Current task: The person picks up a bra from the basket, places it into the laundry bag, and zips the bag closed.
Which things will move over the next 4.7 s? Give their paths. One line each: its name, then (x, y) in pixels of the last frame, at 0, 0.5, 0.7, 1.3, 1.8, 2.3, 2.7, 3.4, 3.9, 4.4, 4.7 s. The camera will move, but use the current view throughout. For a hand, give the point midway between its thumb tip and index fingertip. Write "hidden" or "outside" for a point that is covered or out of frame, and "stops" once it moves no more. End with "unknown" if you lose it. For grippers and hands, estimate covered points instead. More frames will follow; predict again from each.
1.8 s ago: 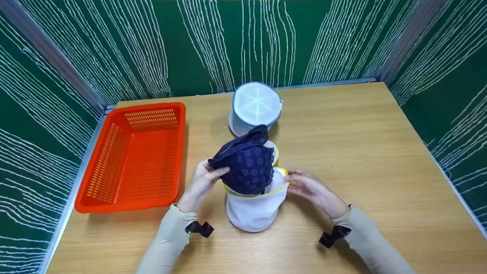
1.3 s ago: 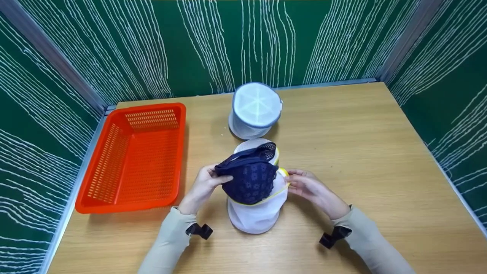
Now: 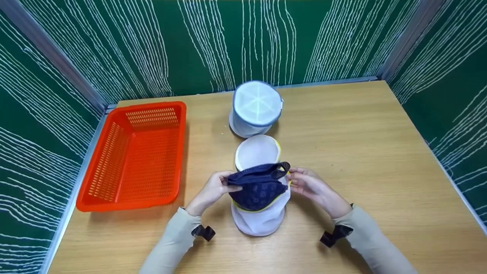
left hand: (252, 183) (250, 188) (248, 187) (258, 197) (267, 202) (260, 205) (262, 202) (262, 211) (254, 183) (237, 178) (238, 180)

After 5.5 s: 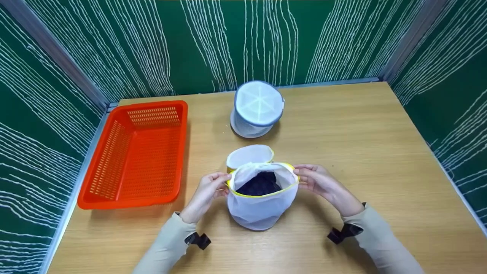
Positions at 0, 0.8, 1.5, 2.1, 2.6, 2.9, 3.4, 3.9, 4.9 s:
left hand: (241, 176) (237, 168) (242, 163) (238, 164) (236, 156) (235, 154) (237, 156) (243, 169) (238, 170)
right hand: (303, 169) (294, 156) (284, 153) (283, 151) (284, 146) (287, 143) (295, 143) (300, 153) (300, 164)

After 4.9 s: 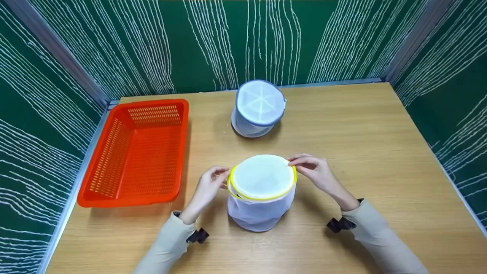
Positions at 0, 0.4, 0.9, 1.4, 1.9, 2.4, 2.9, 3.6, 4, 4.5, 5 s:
white mesh laundry bag with yellow zipper: (262, 193) (262, 193) (264, 194) (267, 197) (269, 201) (272, 204) (272, 208) (272, 209) (272, 208) (273, 203) (274, 196)
left hand: (238, 170) (244, 175) (246, 175) (250, 179) (256, 183) (265, 195) (262, 181) (271, 183) (269, 185) (257, 179) (251, 182)
right hand: (302, 165) (302, 166) (301, 157) (287, 160) (284, 171) (285, 175) (284, 182) (283, 184) (285, 183) (286, 174) (292, 164)

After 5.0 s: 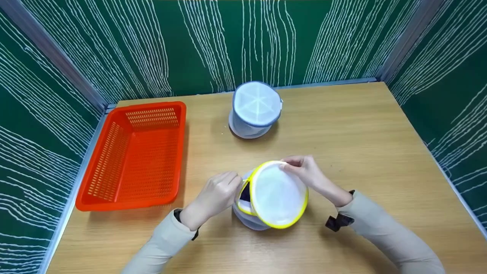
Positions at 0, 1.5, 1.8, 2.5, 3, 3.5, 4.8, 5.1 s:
white mesh laundry bag with yellow zipper: (272, 196) (269, 190) (270, 191) (270, 192) (271, 185) (274, 181) (269, 184) (267, 185)
left hand: (249, 182) (247, 169) (250, 170) (248, 176) (246, 181) (249, 193) (246, 179) (245, 173)
right hand: (289, 163) (270, 156) (263, 163) (271, 163) (280, 153) (289, 151) (275, 153) (265, 160)

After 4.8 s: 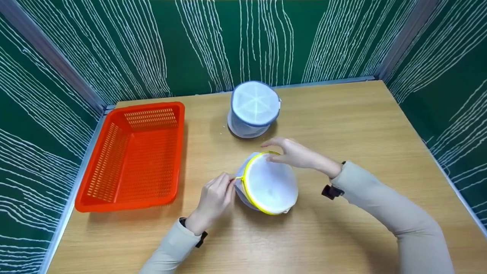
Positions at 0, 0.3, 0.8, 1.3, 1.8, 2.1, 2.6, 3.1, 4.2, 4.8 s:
left hand: (245, 178) (243, 172) (243, 169) (245, 173) (244, 178) (243, 185) (246, 192) (247, 189) (240, 172) (244, 175)
right hand: (273, 152) (263, 159) (256, 162) (261, 166) (268, 160) (277, 150) (282, 146) (280, 149) (260, 156) (267, 160)

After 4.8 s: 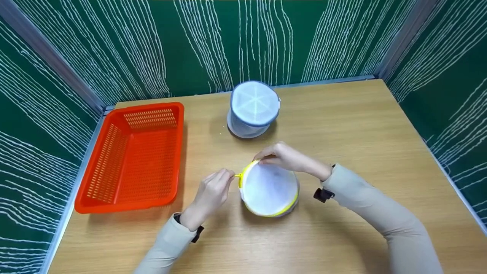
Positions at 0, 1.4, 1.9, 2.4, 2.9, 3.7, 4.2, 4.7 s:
white mesh laundry bag with yellow zipper: (269, 190) (270, 185) (269, 186) (268, 182) (262, 172) (258, 155) (256, 150) (256, 152)
left hand: (244, 175) (246, 183) (250, 189) (249, 182) (242, 162) (239, 137) (238, 130) (239, 133)
right hand: (267, 160) (281, 151) (299, 163) (300, 165) (295, 151) (291, 134) (290, 130) (288, 134)

